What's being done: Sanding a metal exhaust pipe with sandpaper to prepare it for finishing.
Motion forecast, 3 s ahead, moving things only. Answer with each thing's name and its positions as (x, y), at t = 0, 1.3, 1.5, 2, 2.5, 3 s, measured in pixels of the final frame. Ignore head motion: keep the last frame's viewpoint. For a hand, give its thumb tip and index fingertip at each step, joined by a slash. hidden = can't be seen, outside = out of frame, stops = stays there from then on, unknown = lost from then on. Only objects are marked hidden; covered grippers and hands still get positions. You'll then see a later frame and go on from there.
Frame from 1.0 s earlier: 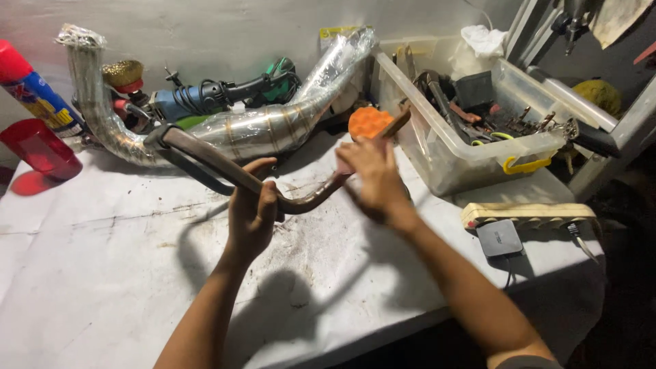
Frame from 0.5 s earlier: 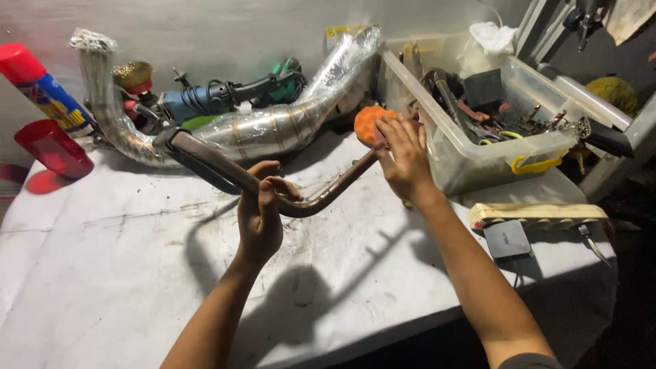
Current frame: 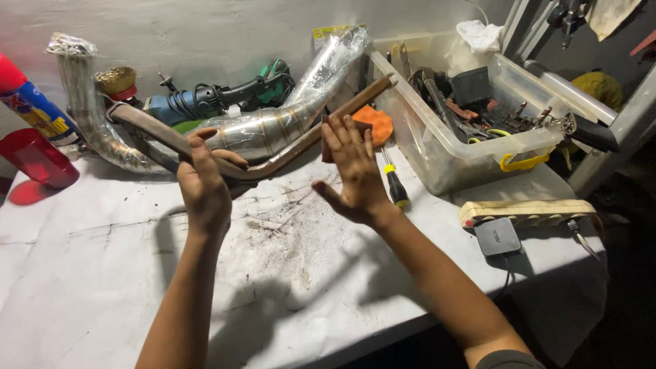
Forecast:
rusty bent metal pipe: (246, 173) (274, 201) (274, 201) (273, 203) (272, 205) (275, 254)
reddish-brown sandpaper piece: (343, 139) (362, 135) (311, 173) (315, 170) (340, 159) (381, 155)
left hand: (192, 143)/(215, 132) (244, 173)/(261, 163) (243, 175)/(253, 162) (230, 177)/(234, 157) (208, 171)/(220, 151) (228, 226)/(245, 221)
right hand: (309, 189)/(320, 127) (331, 165)/(342, 128) (287, 247)/(285, 179) (290, 223)/(289, 177) (315, 195)/(318, 152) (384, 155)/(374, 140)

